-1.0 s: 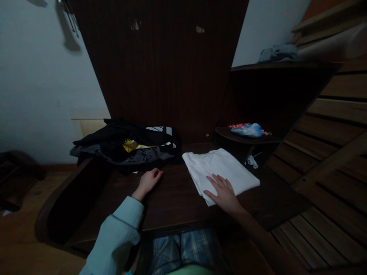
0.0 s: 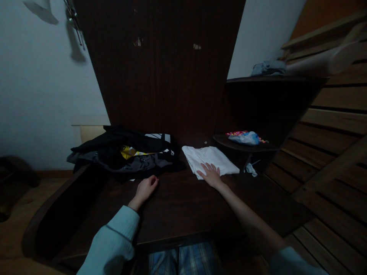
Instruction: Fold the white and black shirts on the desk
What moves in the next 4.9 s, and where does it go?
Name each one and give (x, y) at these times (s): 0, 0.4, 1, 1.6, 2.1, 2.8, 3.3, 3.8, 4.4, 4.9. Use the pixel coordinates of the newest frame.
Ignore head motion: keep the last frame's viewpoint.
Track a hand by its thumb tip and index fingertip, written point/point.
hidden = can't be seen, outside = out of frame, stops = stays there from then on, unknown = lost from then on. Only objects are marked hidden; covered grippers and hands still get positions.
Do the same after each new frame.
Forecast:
black shirt with pale gray print: (127, 140) (127, 140) (127, 140) (127, 140) (127, 140) (127, 140) (132, 140) (138, 152) (160, 169) (171, 176)
left hand: (157, 180)/(157, 183) (157, 180)/(157, 184) (156, 178)/(157, 181) (131, 164)/(126, 156) (142, 162)/(144, 153) (148, 161)/(149, 152) (149, 161)/(150, 153) (161, 170)/(163, 171) (149, 166)/(151, 154) (151, 173)/(155, 165)
right hand: (198, 171)/(202, 165) (201, 169)/(204, 165) (205, 168)/(207, 164) (201, 169)/(197, 166) (182, 170)/(178, 169) (182, 169)/(179, 168) (182, 169)/(179, 169) (181, 171)/(179, 162) (186, 169)/(185, 167) (200, 162)/(201, 166)

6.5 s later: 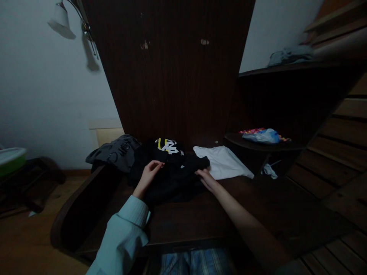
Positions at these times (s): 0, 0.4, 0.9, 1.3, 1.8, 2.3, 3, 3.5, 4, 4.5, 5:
black shirt with pale gray print: (174, 178) (185, 185) (185, 194) (192, 207) (191, 210) (193, 223) (183, 193) (186, 203) (185, 201) (185, 198) (189, 195)
left hand: (163, 164)/(163, 166) (167, 176)/(166, 165) (166, 180)/(169, 170) (182, 212)/(183, 214) (174, 181)/(173, 174) (182, 192)/(181, 174) (148, 166)/(152, 166) (173, 183)/(175, 181) (168, 187)/(170, 184) (165, 214)/(167, 206) (145, 213)/(152, 206)

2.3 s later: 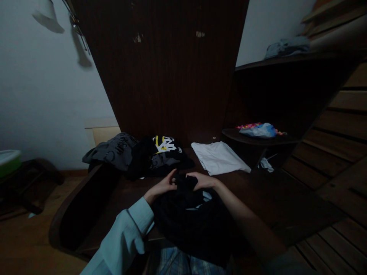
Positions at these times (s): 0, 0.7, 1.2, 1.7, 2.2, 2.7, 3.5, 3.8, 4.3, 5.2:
black shirt with pale gray print: (192, 218) (182, 189) (185, 199) (184, 197) (184, 194) (188, 190) (197, 230) (189, 210) (189, 215) (195, 220)
left hand: (180, 188)/(179, 170) (146, 163)/(150, 163) (172, 180)/(174, 178) (167, 184)/(169, 181) (164, 211)/(166, 203) (144, 210)/(151, 203) (134, 220)/(133, 220) (145, 189)/(147, 183) (156, 199)/(158, 194) (155, 180)/(152, 172)
right hand: (191, 191)/(188, 183) (210, 156)/(215, 151) (190, 170)/(189, 168) (195, 176)/(191, 174) (212, 198)/(204, 201) (244, 202)/(237, 201) (256, 188)/(246, 188) (226, 172)/(220, 173) (219, 189)/(214, 185) (221, 167)/(220, 168)

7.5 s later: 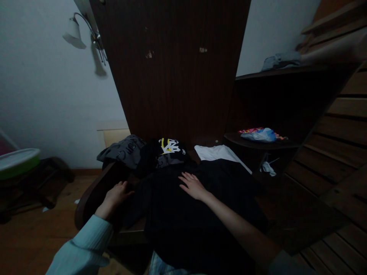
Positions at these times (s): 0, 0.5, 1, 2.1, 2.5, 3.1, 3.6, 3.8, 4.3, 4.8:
left hand: (132, 190)/(128, 187) (157, 176)/(157, 180) (163, 172)/(163, 171) (164, 172)/(163, 175) (160, 172)/(159, 173) (177, 179)/(177, 174) (177, 186)/(175, 177) stops
right hand: (180, 185)/(178, 178) (181, 185)/(178, 178) (188, 176)/(185, 180) (185, 185)/(183, 183) (186, 186)/(182, 181) (186, 184)/(184, 180) (242, 174)/(246, 173) (247, 174)/(250, 175) (230, 176)/(227, 174) (214, 196)/(208, 188)

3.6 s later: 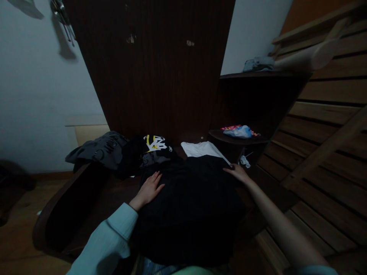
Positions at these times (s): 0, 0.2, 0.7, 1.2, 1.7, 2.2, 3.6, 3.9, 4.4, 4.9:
black shirt with pale gray print: (188, 209) (190, 208) (187, 212) (187, 210) (179, 211) (181, 212) (180, 215) (180, 214) (180, 214) (187, 198)
left hand: (164, 185)/(162, 175) (164, 185)/(163, 175) (164, 185)/(162, 176) (163, 186)/(162, 176) (156, 190)/(157, 179) (157, 194)/(158, 182) (157, 193)/(157, 182) (142, 185)/(139, 177) (143, 184)/(149, 177) (149, 164)/(156, 163)
right hand: (225, 169)/(228, 167) (229, 168)/(232, 169) (215, 172)/(212, 170) (201, 192)/(195, 184) (187, 188)/(185, 177) (193, 178)/(189, 175) (194, 192)/(190, 180) (203, 172)/(202, 168) (202, 172)/(202, 170) (209, 153)/(209, 151)

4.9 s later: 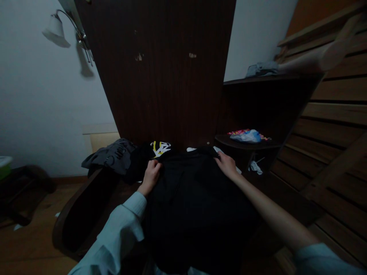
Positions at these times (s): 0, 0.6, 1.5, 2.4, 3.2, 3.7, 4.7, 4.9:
black shirt with pale gray print: (193, 205) (196, 212) (197, 212) (197, 212) (197, 212) (202, 213) (207, 213) (210, 213)
left hand: (156, 170)/(162, 168) (160, 168)/(157, 161) (153, 202)/(156, 189) (145, 202)/(150, 198) (159, 189)/(154, 176) (175, 190)/(177, 171) (172, 222)/(180, 204) (188, 218)/(191, 210)
right hand: (215, 158)/(215, 157) (177, 182)/(176, 180) (175, 182)/(175, 181) (179, 181)/(177, 179) (174, 183)/(175, 186) (178, 171)/(177, 182) (179, 176)/(180, 180) (180, 175)/(181, 179)

